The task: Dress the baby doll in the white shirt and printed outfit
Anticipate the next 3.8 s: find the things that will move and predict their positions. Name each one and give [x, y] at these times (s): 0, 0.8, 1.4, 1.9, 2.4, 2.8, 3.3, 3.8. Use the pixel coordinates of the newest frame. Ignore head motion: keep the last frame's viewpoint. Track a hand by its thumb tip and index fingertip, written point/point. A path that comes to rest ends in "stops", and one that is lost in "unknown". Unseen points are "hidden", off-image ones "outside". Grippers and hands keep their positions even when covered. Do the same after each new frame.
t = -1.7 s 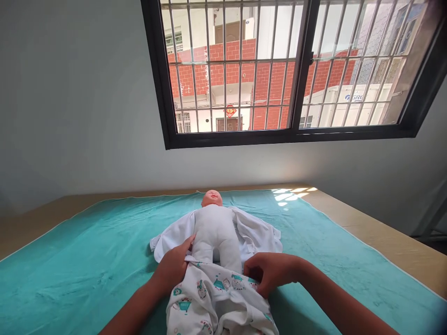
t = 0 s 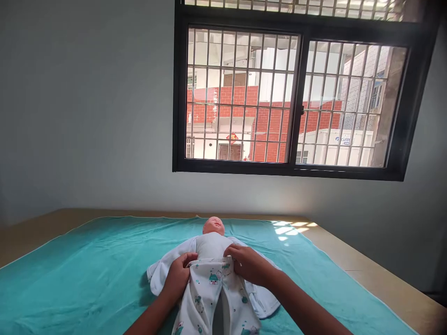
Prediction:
printed white baby pants: [213, 296] [216, 280] [219, 282] [222, 284] [221, 288] [222, 292] [221, 288] [217, 283]
baby doll: [213, 246] [213, 246] [217, 241] stops
right hand: [238, 265]/[223, 262] [240, 272]/[233, 254] unknown

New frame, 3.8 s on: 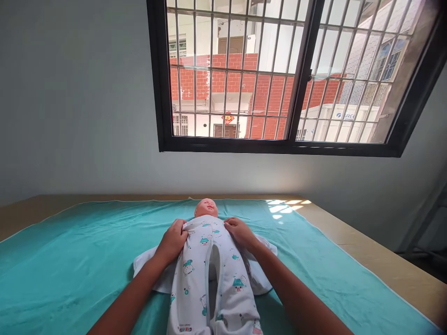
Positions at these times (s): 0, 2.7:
right hand: [225, 222]/[222, 228] [228, 237]/[228, 240]

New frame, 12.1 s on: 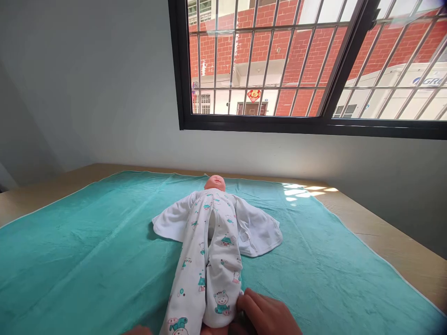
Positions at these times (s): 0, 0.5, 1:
right hand: [238, 318]/[240, 311] [251, 318]/[240, 314] [245, 311]/[239, 305]

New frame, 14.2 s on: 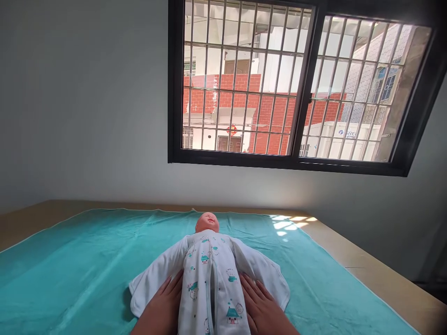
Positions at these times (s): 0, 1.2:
white baby shirt: [256, 265] [160, 281]
left hand: [184, 296]/[193, 280] [149, 268]/[151, 262]

